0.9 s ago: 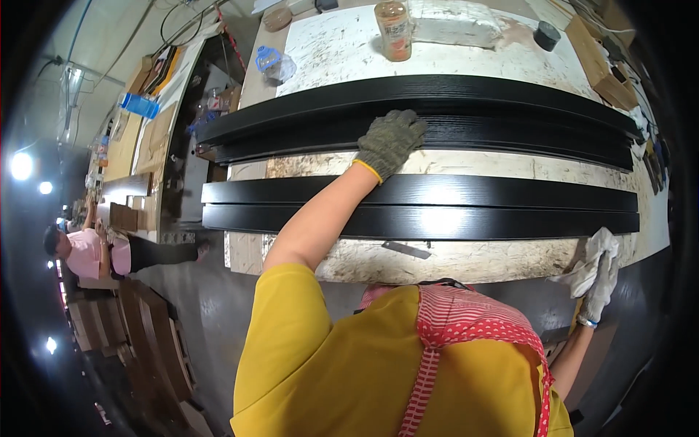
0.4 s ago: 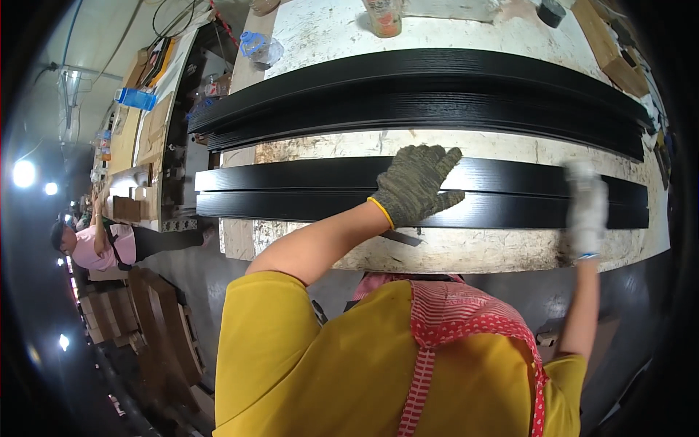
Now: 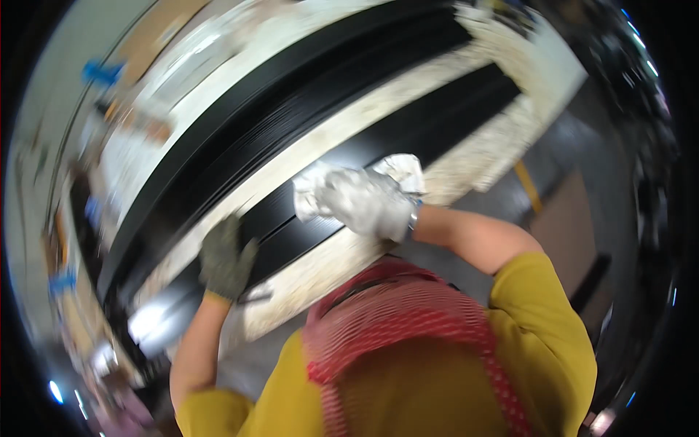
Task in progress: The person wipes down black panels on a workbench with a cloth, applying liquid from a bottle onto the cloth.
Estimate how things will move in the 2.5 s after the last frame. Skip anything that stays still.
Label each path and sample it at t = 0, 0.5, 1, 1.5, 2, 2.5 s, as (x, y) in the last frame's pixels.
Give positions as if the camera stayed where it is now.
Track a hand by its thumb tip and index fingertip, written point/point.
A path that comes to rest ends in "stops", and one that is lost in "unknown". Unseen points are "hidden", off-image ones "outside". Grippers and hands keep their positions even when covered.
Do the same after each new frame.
white wiping cloth: (328, 189) (431, 115) (462, 101) (504, 88) (521, 91) (483, 95)
left hand: (255, 243)/(236, 213) (240, 254)/(223, 221) (236, 251)/(220, 220) (236, 250)/(219, 220) (234, 247)/(219, 215) (241, 243)/(226, 213)
right hand: (350, 188)/(348, 182) (420, 100)/(419, 105) (452, 95)/(445, 103) (489, 91)/(485, 95) (514, 94)/(505, 92) (466, 72)/(465, 74)

